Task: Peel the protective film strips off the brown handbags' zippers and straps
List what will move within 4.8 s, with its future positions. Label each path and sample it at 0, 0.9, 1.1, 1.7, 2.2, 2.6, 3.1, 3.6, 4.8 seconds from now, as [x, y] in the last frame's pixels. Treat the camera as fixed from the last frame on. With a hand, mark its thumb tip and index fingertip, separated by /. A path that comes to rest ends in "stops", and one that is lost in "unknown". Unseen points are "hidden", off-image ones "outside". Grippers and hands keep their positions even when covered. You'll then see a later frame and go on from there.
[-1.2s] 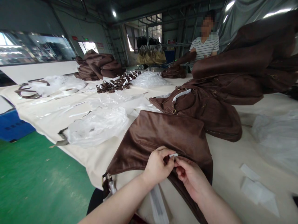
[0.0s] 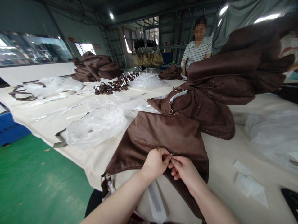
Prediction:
brown handbag: [163, 140] [159, 139] [161, 136] [161, 136] [158, 134] [158, 135] [159, 136] [157, 136] [157, 143]
white zipper pull wrap: [171, 156] [171, 158] [173, 158] [180, 154] [175, 152] [174, 154] [176, 152] [177, 151] hidden
left hand: [169, 156]/[171, 159] [168, 151]/[170, 153] [173, 152]/[171, 152] [175, 149]/[175, 149] [174, 145]/[177, 147] [175, 150]/[175, 147] [175, 149]/[175, 150] [176, 152]/[175, 149] [164, 129]/[162, 132]
right hand: [171, 160]/[167, 161] [173, 161]/[173, 166] [175, 161]/[175, 167] [182, 156]/[181, 158] [177, 153]/[176, 157] [175, 155]/[176, 160] [179, 157]/[179, 158] [182, 152]/[184, 153] [173, 152]/[169, 152]

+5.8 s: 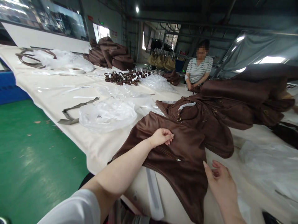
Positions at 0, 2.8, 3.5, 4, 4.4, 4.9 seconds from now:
brown handbag: [203, 124] [203, 124] [214, 123] [152, 175] [157, 169] [187, 174]
left hand: [176, 135]/[172, 140] [129, 132]/[130, 134] [129, 132]/[130, 132] [130, 133]/[129, 134] [130, 133]/[129, 134] [127, 133]/[129, 133]
right hand: [203, 165]/[210, 163] [231, 138]/[236, 134] [211, 120]/[219, 129] [168, 163]/[169, 152] [190, 151]/[196, 163] [225, 147]/[214, 137]

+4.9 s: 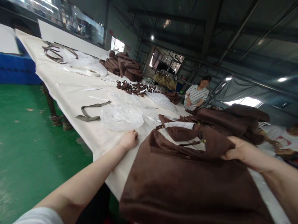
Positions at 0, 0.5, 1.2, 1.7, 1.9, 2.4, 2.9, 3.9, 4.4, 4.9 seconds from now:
brown handbag: [191, 177] [182, 167] [174, 158] [173, 157] [171, 155] [171, 158] [173, 164] [169, 159] [168, 159] [170, 158]
white zipper pull wrap: hidden hidden hidden hidden hidden hidden [223, 201] [182, 168] [181, 174] [182, 175]
left hand: [137, 138]/[138, 139] [136, 138]/[137, 139] [156, 150]/[159, 140] [164, 166]/[167, 149] [163, 167]/[167, 149] [161, 167]/[166, 150] [158, 167]/[166, 149] [183, 166]/[181, 169] [177, 173]/[178, 175] [182, 176]/[183, 179]

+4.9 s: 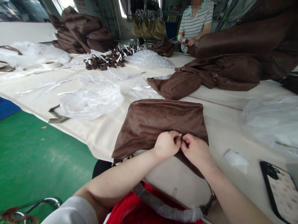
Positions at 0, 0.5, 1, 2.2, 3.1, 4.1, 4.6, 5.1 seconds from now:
brown handbag: [163, 124] [162, 125] [161, 126] [157, 126] [156, 127] [152, 125] [150, 128] [148, 128]
left hand: [178, 138]/[181, 141] [177, 137]/[180, 139] [174, 137]/[177, 140] [176, 140]/[177, 137] [173, 138]/[176, 141] stops
right hand: [184, 141]/[183, 143] [185, 143]/[181, 143] [178, 139]/[178, 142] [177, 135]/[179, 140] [177, 136]/[176, 140] outside outside outside

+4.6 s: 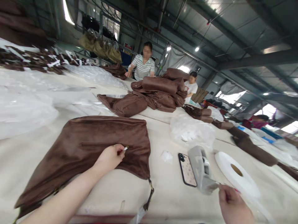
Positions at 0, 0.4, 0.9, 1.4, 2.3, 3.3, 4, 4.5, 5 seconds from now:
brown handbag: [98, 146] [96, 147] [103, 143] [104, 148] [108, 144] [111, 143] [115, 144] [115, 143] [113, 143]
piece of clear tape: [213, 185] [209, 182] [221, 195] [186, 168] [126, 148] hidden hidden hidden hidden
left hand: [124, 153]/[125, 154] [125, 152]/[126, 153] [125, 153]/[125, 152] [124, 152]/[126, 154] [121, 153]/[121, 145] [128, 151]/[129, 152] [126, 157]/[130, 152] [125, 155]/[129, 148] [127, 153]/[124, 156]
right hand: [218, 189]/[219, 189] [216, 182]/[216, 185] [218, 195]/[222, 206] [186, 169]/[186, 175] [129, 146]/[134, 151] [125, 155]/[126, 159] [130, 152]/[130, 154] stops

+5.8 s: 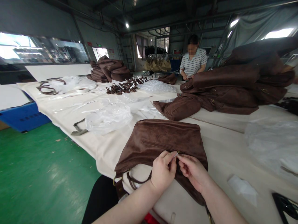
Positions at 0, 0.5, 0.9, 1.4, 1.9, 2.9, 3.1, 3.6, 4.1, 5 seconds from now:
left hand: [174, 159]/[179, 153] [173, 160]/[175, 158] [172, 158]/[174, 163] [174, 158]/[175, 168] [174, 160]/[177, 161] [177, 145]/[179, 145] [179, 154]/[179, 145] [179, 153]/[178, 151] [179, 152]/[177, 149] [177, 147]/[176, 142]
right hand: [177, 156]/[180, 161] [178, 157]/[178, 161] [177, 159]/[175, 161] [176, 156]/[176, 160] [177, 156]/[177, 160] [176, 159]/[172, 162] [179, 160]/[176, 163] [183, 152]/[183, 157] [183, 158]/[183, 160] [180, 159]/[180, 161]

